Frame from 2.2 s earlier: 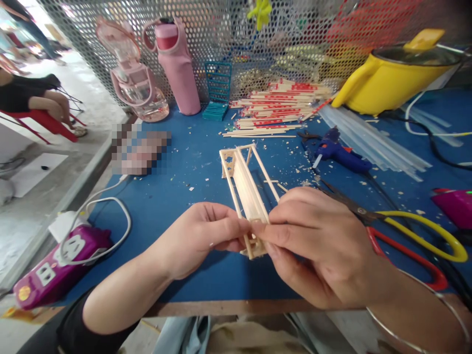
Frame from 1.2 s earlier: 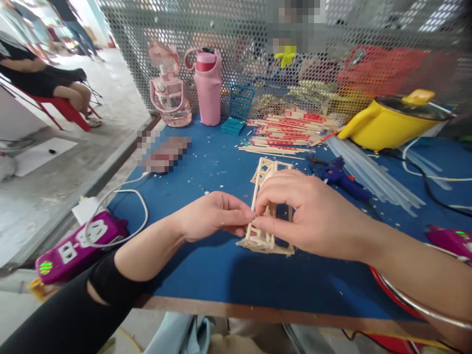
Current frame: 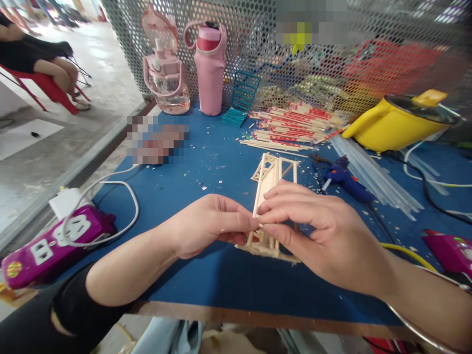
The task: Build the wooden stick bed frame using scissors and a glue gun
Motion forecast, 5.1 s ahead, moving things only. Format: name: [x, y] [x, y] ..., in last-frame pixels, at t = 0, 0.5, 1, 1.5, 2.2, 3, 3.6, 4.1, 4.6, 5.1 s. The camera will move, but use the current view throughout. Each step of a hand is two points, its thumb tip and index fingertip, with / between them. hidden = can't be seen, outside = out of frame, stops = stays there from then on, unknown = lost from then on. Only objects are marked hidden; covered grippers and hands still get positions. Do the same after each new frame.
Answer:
wooden stick bed frame: [271, 204] [272, 203] [265, 212] stops
tiny wooden stick piece: [259, 222] [284, 274] [319, 345] outside [342, 326] hidden hidden outside outside outside
scissors with red and yellow handles: [383, 250] [383, 250] [383, 250] [383, 250] [381, 257] outside outside outside [391, 309] [367, 253]
left hand: [265, 225]/[256, 232] [265, 221]/[259, 230] outside outside [363, 343]/[342, 330] outside outside outside outside outside
right hand: [267, 224]/[261, 228] [267, 220]/[265, 229] outside outside [396, 279]/[397, 247] outside outside outside [381, 308]/[393, 288] unknown

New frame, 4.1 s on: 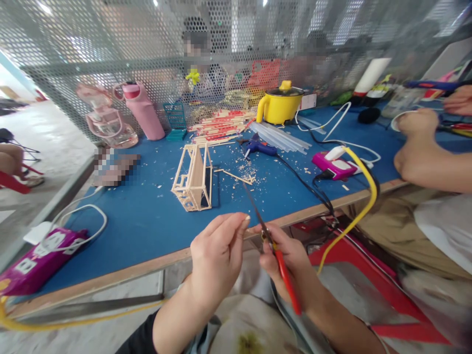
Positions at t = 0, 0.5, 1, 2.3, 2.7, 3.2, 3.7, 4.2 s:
wooden stick bed frame: [193, 178] [193, 178] [193, 178] [193, 178] [193, 178] [193, 178] [208, 175] [222, 178]
tiny wooden stick piece: [247, 218] [244, 222] [207, 206] [222, 159] [216, 184] [212, 171] [258, 191] [233, 172]
scissors with red and yellow handles: [271, 244] [287, 200] [264, 176] stops
left hand: [242, 225]/[249, 220] [239, 230]/[248, 226] [208, 204]/[210, 228] [164, 169]/[165, 161] [168, 167]/[174, 166] [173, 176]/[183, 180] [216, 202]/[219, 197] [210, 217]/[223, 198]
right hand: [257, 255]/[252, 234] [282, 202]/[290, 191] [211, 194]/[206, 199] [221, 156]/[228, 160] [218, 184]/[217, 184] [217, 176]/[208, 166] [260, 194]/[260, 197] [235, 171]/[238, 174]

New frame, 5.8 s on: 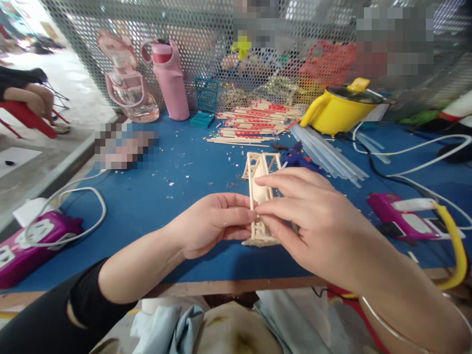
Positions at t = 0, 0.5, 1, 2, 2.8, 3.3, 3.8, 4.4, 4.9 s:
wooden stick bed frame: [264, 199] [266, 198] [265, 198] [270, 200] [276, 200] stops
left hand: [260, 214]/[262, 213] [266, 214]/[255, 196] [259, 215]/[253, 196] [264, 216]/[261, 200] [274, 220]/[264, 201] [273, 228]/[270, 202] [276, 225]/[267, 197] [274, 223]/[261, 191] [267, 219]/[253, 186]
right hand: [271, 210]/[259, 215] [268, 210]/[263, 220] [278, 219]/[260, 227] [273, 215]/[266, 222] [289, 234]/[267, 214] [273, 241]/[270, 218] [272, 243]/[269, 222] [272, 242]/[267, 222] [271, 239]/[267, 219]

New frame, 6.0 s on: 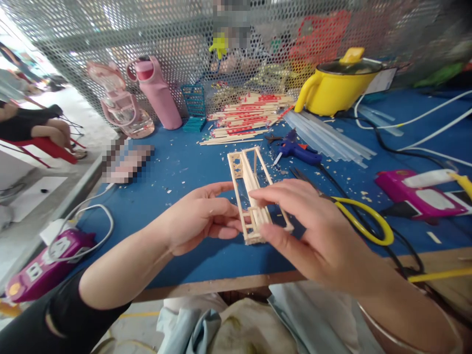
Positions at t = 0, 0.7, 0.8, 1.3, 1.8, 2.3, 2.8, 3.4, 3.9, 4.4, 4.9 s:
wooden stick bed frame: [255, 194] [244, 204] [244, 204] [278, 200] [230, 193] stops
tiny wooden stick piece: hidden [251, 206] [257, 244] [315, 241] [283, 257] [260, 278] [267, 318] [267, 264] [274, 271] [280, 275] [282, 281]
scissors with red and yellow handles: [329, 204] [329, 204] [329, 204] [329, 204] [329, 204] [329, 204] [329, 204] [361, 228] outside outside outside
left hand: [244, 212]/[246, 188] [223, 216]/[211, 186] [232, 249]/[224, 220] [271, 244]/[270, 224] [223, 224]/[226, 214] [217, 243]/[202, 217] [266, 318]/[273, 320] [268, 265]/[268, 262] [278, 272]/[278, 268] [270, 279]/[277, 273] [266, 283]/[279, 281]
right hand: [261, 226]/[251, 200] [255, 208]/[251, 217] [267, 238]/[260, 244] [326, 241]/[318, 234] [286, 256]/[280, 252] [266, 280]/[260, 284] [279, 328]/[268, 335] [344, 235]/[354, 200] [282, 343]/[294, 274] outside/[284, 282] outside/[286, 284]

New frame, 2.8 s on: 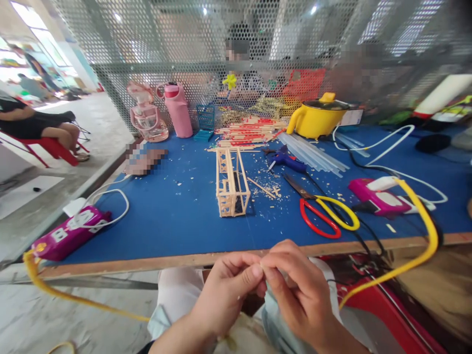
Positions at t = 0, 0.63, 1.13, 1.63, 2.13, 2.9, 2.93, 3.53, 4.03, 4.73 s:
tiny wooden stick piece: [261, 264] [262, 225] [267, 224] [271, 227] [272, 231] [267, 229] [267, 229] [266, 233] [261, 228] [253, 235]
scissors with red and yellow handles: [309, 199] [330, 208] [294, 251] [294, 255] [291, 256] [287, 253] [287, 253] [286, 253] [317, 220] [306, 199]
left hand: [260, 262]/[265, 269] [263, 222]/[263, 226] [270, 223]/[270, 225] [264, 230]/[269, 227] [261, 234]/[271, 231] [256, 233]/[267, 229] [256, 234]/[266, 229] [248, 237]/[268, 235] [261, 229]/[263, 231] [261, 229]/[257, 249]
right hand: [270, 272]/[261, 270] [321, 219]/[329, 195] [272, 282]/[281, 231] [271, 304]/[274, 236] [264, 305]/[276, 239] [263, 289]/[277, 233] [263, 289]/[277, 233] [263, 284]/[275, 232] [303, 229]/[321, 211] [263, 243]/[255, 240]

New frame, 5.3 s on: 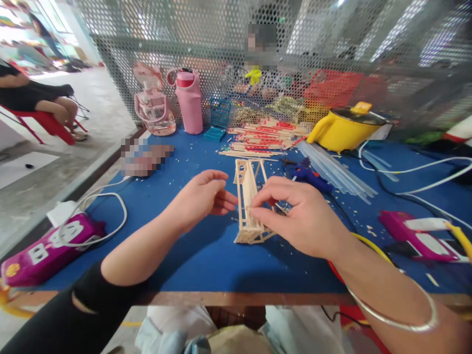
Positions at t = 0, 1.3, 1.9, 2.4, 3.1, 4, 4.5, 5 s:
wooden stick bed frame: [254, 201] [255, 196] [260, 195] [261, 195] [260, 195] [265, 200] [260, 197] [259, 200]
tiny wooden stick piece: [249, 209] [253, 211] hidden hidden hidden hidden hidden [249, 191]
left hand: [226, 180]/[229, 174] [252, 212]/[241, 186] [260, 210]/[239, 181] [258, 206]/[242, 184] [260, 207]/[238, 183] [265, 209]/[246, 188] [261, 207]/[254, 188] [248, 183]/[243, 201]
right hand: [256, 204]/[253, 211] [263, 228]/[256, 206] [268, 232]/[257, 215] [269, 232]/[260, 211] [270, 232]/[261, 221] [349, 180]/[344, 177] [262, 210]/[255, 213] [249, 193]/[250, 199]

